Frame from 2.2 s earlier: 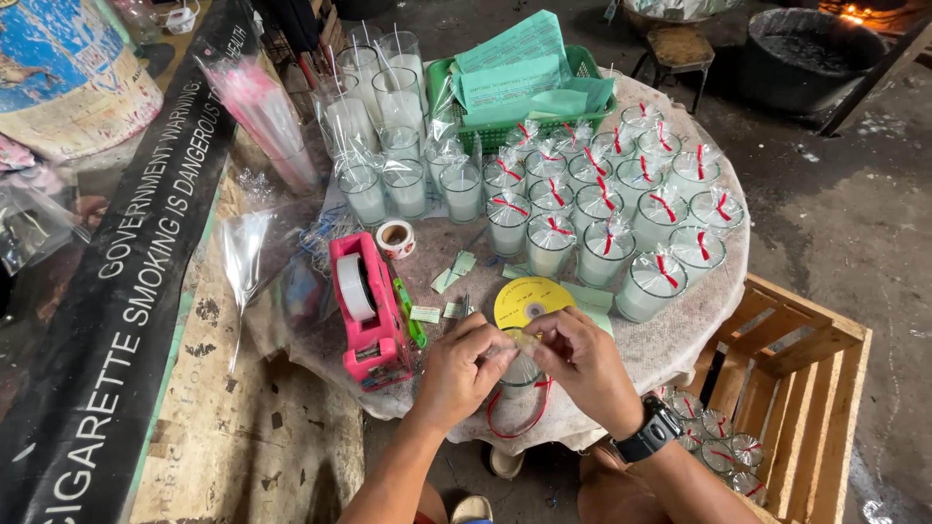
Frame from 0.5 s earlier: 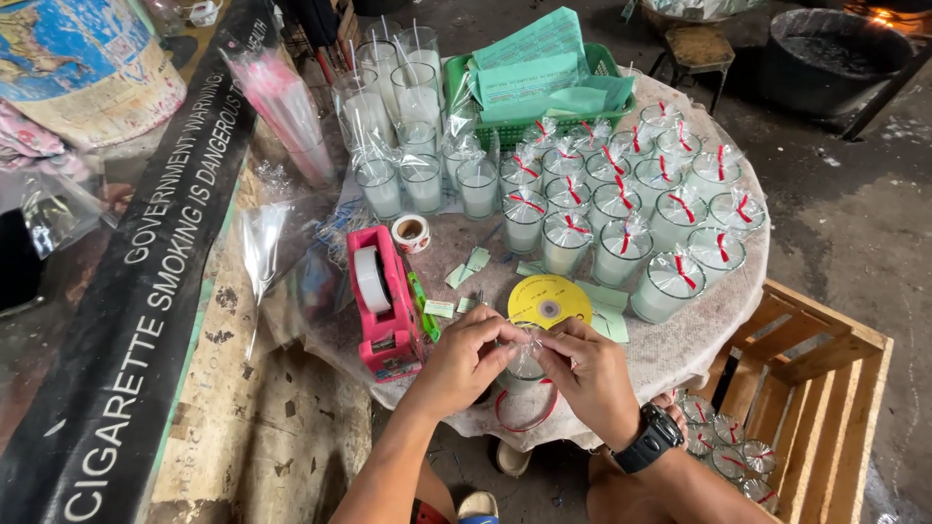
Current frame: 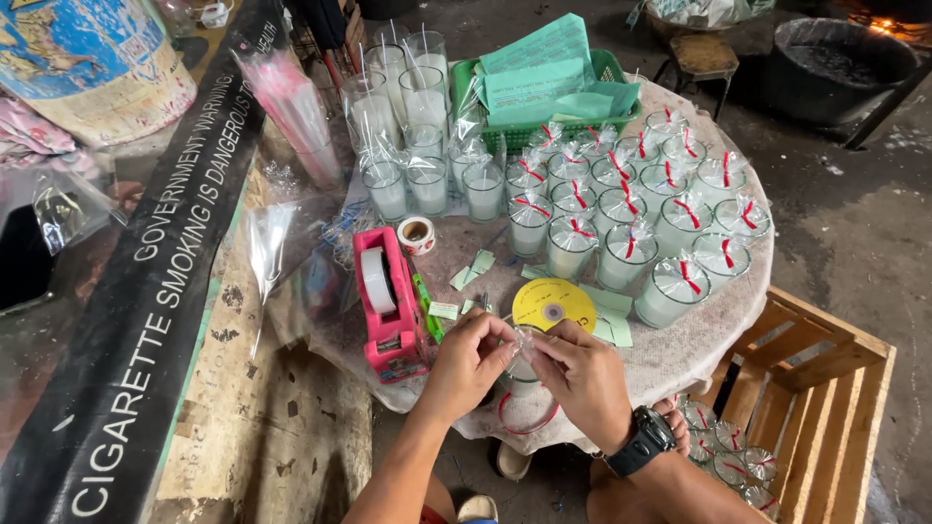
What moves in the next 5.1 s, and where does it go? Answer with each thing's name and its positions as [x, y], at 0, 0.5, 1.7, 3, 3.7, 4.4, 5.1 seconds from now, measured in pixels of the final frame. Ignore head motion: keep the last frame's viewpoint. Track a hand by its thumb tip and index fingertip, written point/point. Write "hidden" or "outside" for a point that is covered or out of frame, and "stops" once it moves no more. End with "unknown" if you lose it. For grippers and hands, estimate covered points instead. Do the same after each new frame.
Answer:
glass candle in clear plastic wrap: [523, 371] [523, 371] [563, 360] [512, 408] [548, 308] [541, 351] [517, 367]
left hand: [514, 347]/[511, 341] [505, 344]/[514, 343] [509, 280]/[502, 292] [541, 427]/[549, 398] [564, 373]/[565, 380] [517, 399]/[528, 409] [522, 433]/[519, 443]
right hand: [529, 352]/[525, 336] [528, 344]/[527, 336] [573, 344]/[557, 338] [584, 362]/[558, 367] [615, 303]/[615, 315] [551, 336]/[572, 362] [532, 349]/[534, 351]

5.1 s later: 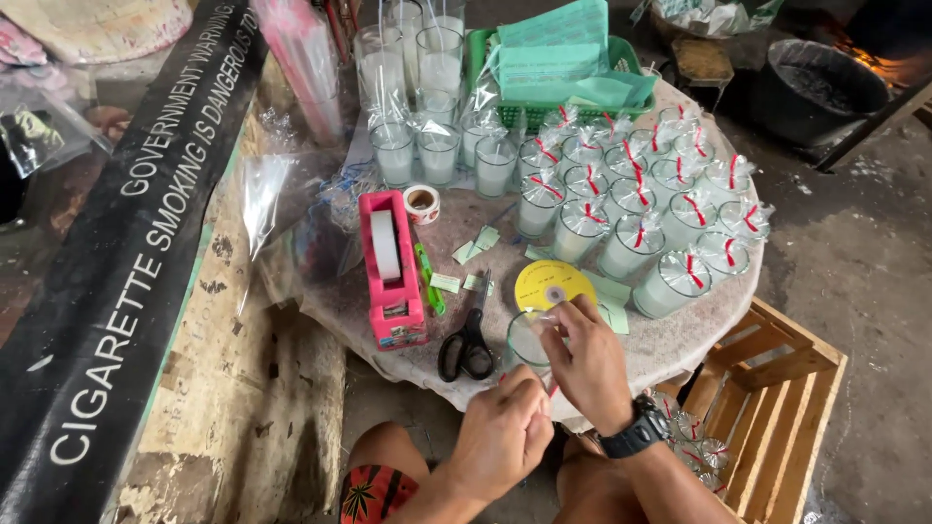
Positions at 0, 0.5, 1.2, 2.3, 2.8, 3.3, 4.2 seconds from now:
glass candle in clear plastic wrap: [530, 344] [532, 340] [541, 348] [547, 350] [541, 351] [545, 355] [535, 353]
left hand: [543, 407]/[538, 417] [531, 385]/[526, 390] [507, 309]/[507, 315] [548, 314]/[532, 302] [543, 314]/[535, 328] [544, 317]/[523, 326] [534, 311]/[512, 314]
right hand: [547, 327]/[548, 330] [548, 337]/[548, 314] [541, 330]/[547, 331] [556, 325]/[554, 328] [551, 332]/[553, 325] [577, 335]/[579, 336] [576, 450]/[564, 418]

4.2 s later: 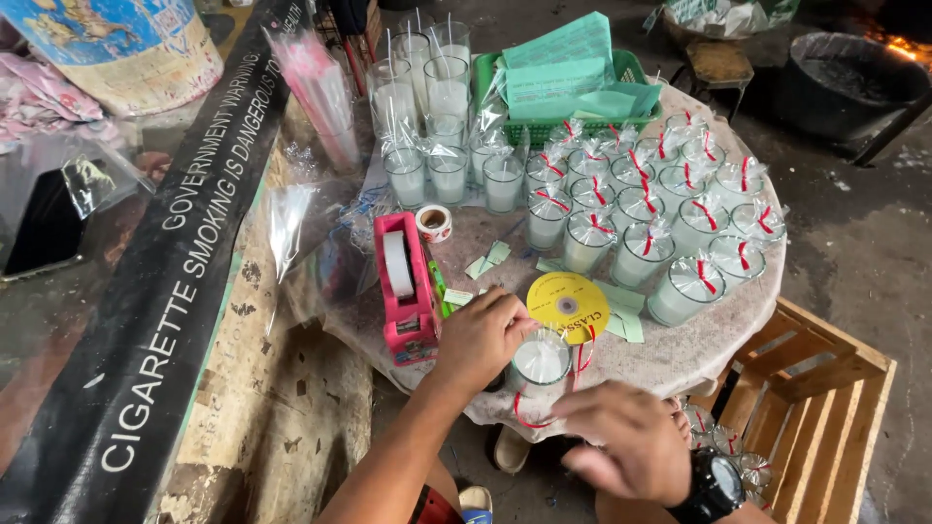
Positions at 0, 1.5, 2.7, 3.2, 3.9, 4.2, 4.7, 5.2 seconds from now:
black-handled scissors: [508, 295] [508, 295] [508, 295] [508, 295] [508, 295] [499, 307] [488, 326] [458, 401]
left hand: [537, 324]/[516, 327] [538, 317]/[532, 330] [554, 330]/[546, 341] [550, 330]/[547, 344] [513, 316]/[496, 323] [518, 310]/[499, 321] [480, 374]/[478, 337] [447, 425]/[453, 389]
right hand: [571, 459]/[562, 427] [545, 386]/[546, 384] [580, 345]/[582, 341] [555, 352]/[574, 346] [595, 369]/[591, 376] [605, 386]/[588, 394] [563, 373]/[563, 376] [522, 338]/[527, 336]

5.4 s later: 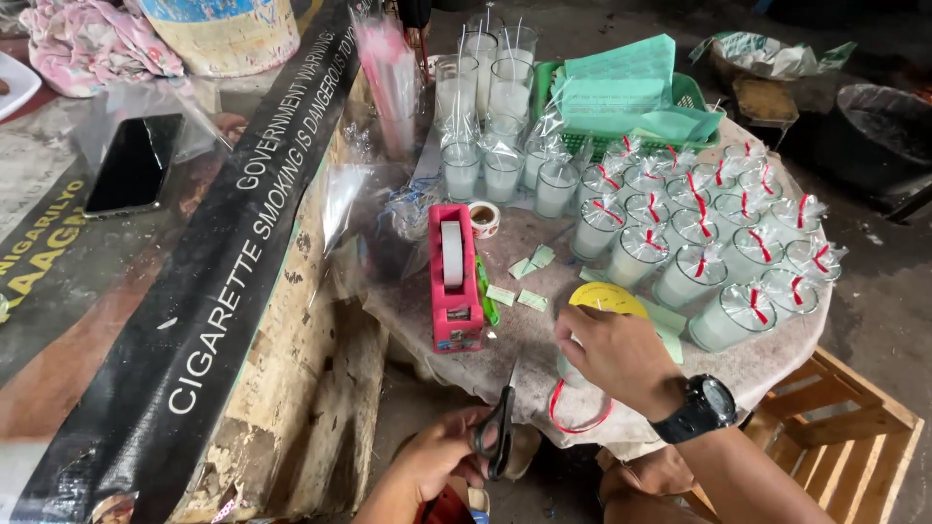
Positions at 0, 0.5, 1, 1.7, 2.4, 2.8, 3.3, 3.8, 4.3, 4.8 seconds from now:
glass candle in clear plastic wrap: [578, 361] [605, 349] [627, 352] [631, 349] [583, 342] [574, 341] [608, 325] [588, 337] [598, 345] [598, 345]
black-handled scissors: [504, 413] [575, 427] [605, 395] [576, 386] hidden hidden [539, 343] [539, 343] [539, 343] hidden
red ribbon: [581, 428] [581, 428] [581, 428] [581, 428] [581, 428] [631, 403] [633, 385] [578, 291] [601, 297] [595, 330]
left hand: [496, 430]/[506, 420] [569, 487]/[583, 454] [599, 449]/[600, 433] [568, 441]/[574, 417] [528, 368]/[524, 355] [561, 370]/[541, 341] [627, 369]/[617, 363] [550, 299]/[546, 299] [562, 302]/[559, 300] [563, 341]/[548, 331]
right hand: [566, 338]/[571, 338] [637, 331]/[649, 308] [667, 338]/[678, 324] [696, 364]/[668, 355] [570, 373]/[593, 301] [647, 381]/[641, 381] [646, 358]/[636, 353] [573, 359]/[598, 306] [617, 314]/[623, 277] [630, 327]/[628, 330]

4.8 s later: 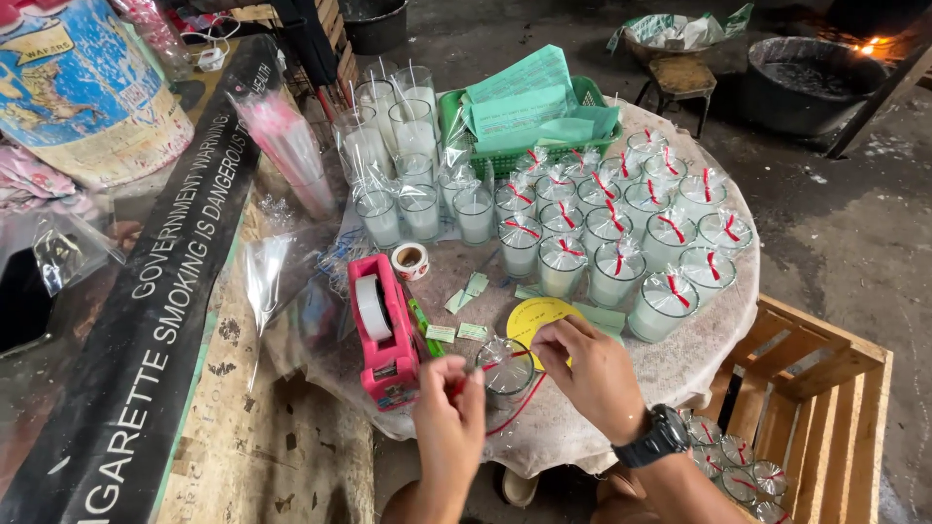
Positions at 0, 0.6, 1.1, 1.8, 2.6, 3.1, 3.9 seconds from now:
red ribbon: [510, 357] [489, 411] [492, 361] [519, 336] [511, 351] [501, 359] [495, 426]
left hand: [478, 376]/[465, 368] [501, 361]/[503, 365] [495, 360]/[492, 371] [508, 342]/[494, 342] [502, 346]/[508, 354] [485, 374]/[478, 383] [504, 402]/[488, 422]
right hand: [542, 346]/[540, 349] [527, 388]/[520, 330] [511, 362]/[514, 353] [522, 353]/[524, 355] [529, 353]/[523, 357] [522, 351]/[525, 356] [513, 355]/[518, 363]

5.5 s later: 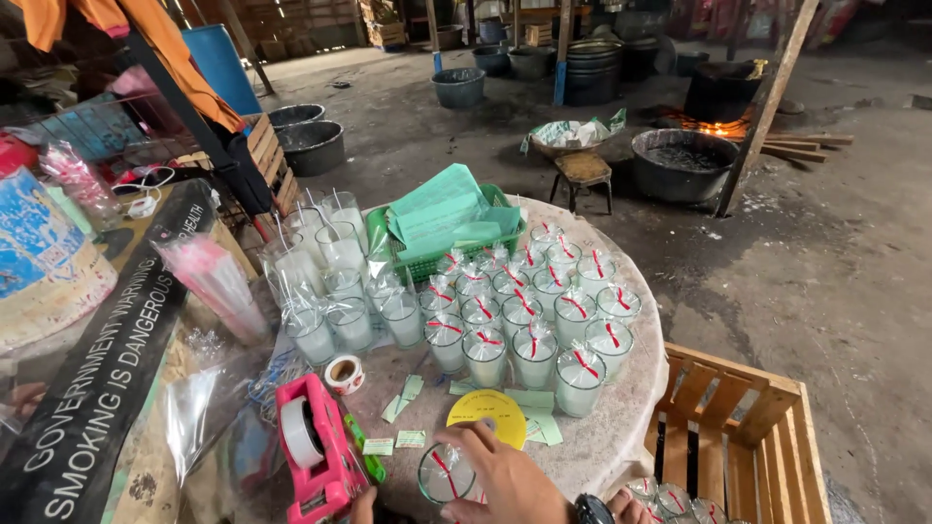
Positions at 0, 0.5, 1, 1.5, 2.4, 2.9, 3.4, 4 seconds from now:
glass candle in clear plastic wrap: [447, 476] [443, 473] [436, 481] [436, 481] [436, 481] [427, 494] [435, 494] [436, 494]
black-handled scissors: hidden hidden outside outside outside [385, 491] [364, 494] [401, 479]
red ribbon: [446, 470] [446, 470] [460, 511] [460, 482] outside stops
right hand: [451, 511]/[437, 436] [462, 502]/[472, 426] [472, 485]/[477, 483] [481, 469]/[478, 474] [471, 452]/[458, 438] [429, 459]/[425, 457] [450, 459]/[425, 452] [437, 459]/[436, 451]

